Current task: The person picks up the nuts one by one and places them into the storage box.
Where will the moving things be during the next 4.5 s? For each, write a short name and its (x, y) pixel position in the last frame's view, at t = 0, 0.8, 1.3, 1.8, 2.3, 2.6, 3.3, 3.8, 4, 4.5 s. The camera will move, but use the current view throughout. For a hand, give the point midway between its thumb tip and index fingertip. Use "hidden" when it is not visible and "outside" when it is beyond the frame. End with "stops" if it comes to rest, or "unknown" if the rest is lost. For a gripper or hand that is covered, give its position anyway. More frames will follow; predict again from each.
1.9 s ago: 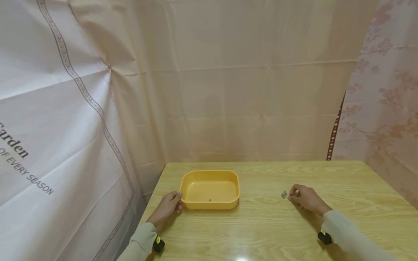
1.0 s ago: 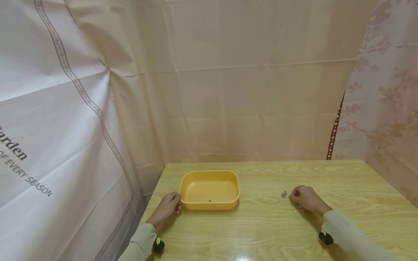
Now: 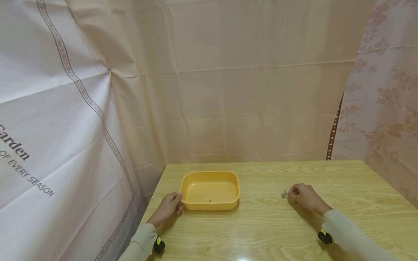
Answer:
small metal nut: (288, 194) (284, 192) (280, 190) (276, 190) (273, 189) (269, 189) (261, 187) (256, 188) (254, 187) (248, 188)
right hand: (289, 195) (285, 192) (281, 190) (277, 190) (274, 189) (271, 188) (262, 188) (258, 187) (256, 187) (249, 188)

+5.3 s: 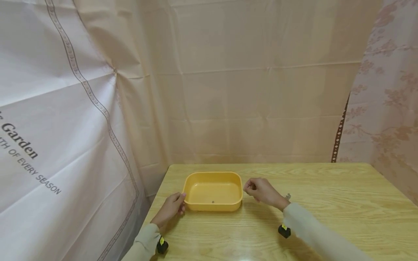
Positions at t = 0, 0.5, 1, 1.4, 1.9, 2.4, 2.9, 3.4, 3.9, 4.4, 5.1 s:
right hand: (245, 190) (241, 191) (239, 192) (238, 194) (240, 194) (240, 194) (244, 193) (261, 192) (277, 193) (290, 195) (291, 195)

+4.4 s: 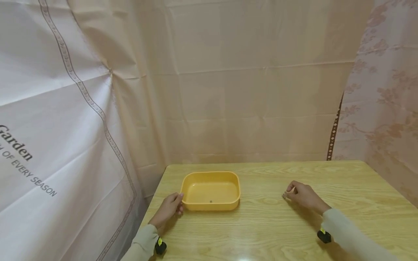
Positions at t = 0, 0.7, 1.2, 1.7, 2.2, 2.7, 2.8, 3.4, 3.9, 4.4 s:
small metal nut: hidden hidden hidden (287, 195) (290, 198) stops
right hand: (286, 193) (288, 193) (286, 195) (288, 196) (292, 199) (295, 201) (294, 201) (296, 201) (295, 199) (294, 198)

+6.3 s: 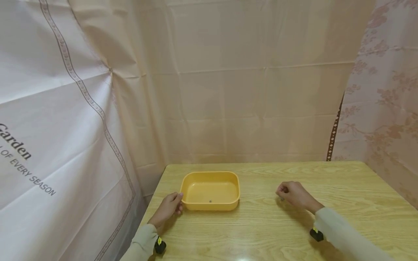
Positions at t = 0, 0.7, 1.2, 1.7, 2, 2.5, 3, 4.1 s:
small metal nut: (276, 192) (269, 192) (265, 190) (261, 190) (259, 190) (256, 190) (251, 190) (241, 189)
right hand: (278, 193) (270, 191) (266, 191) (263, 191) (261, 191) (258, 190) (253, 190) (243, 190)

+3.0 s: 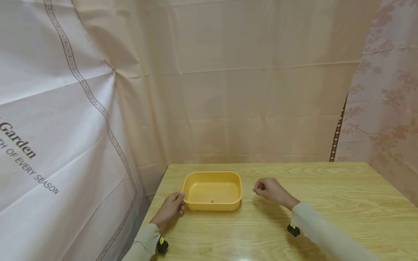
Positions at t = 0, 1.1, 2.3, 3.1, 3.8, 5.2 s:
small metal nut: (253, 190) (243, 190) (239, 191) hidden hidden hidden
right hand: (255, 190) (245, 190) (240, 192) (245, 191) (264, 191) (293, 198)

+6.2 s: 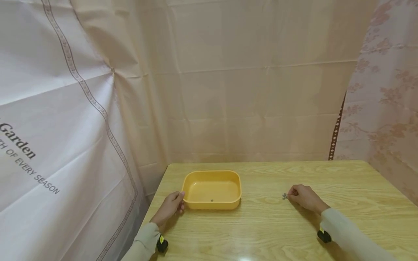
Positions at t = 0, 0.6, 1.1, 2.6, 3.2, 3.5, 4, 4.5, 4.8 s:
small metal nut: (287, 196) (288, 198) (290, 197) (286, 193) (280, 192) (277, 191) (273, 190) (267, 190) (265, 189)
right hand: (288, 197) (289, 200) (291, 198) (286, 195) (282, 193) (279, 192) (274, 191) (269, 190) (266, 189)

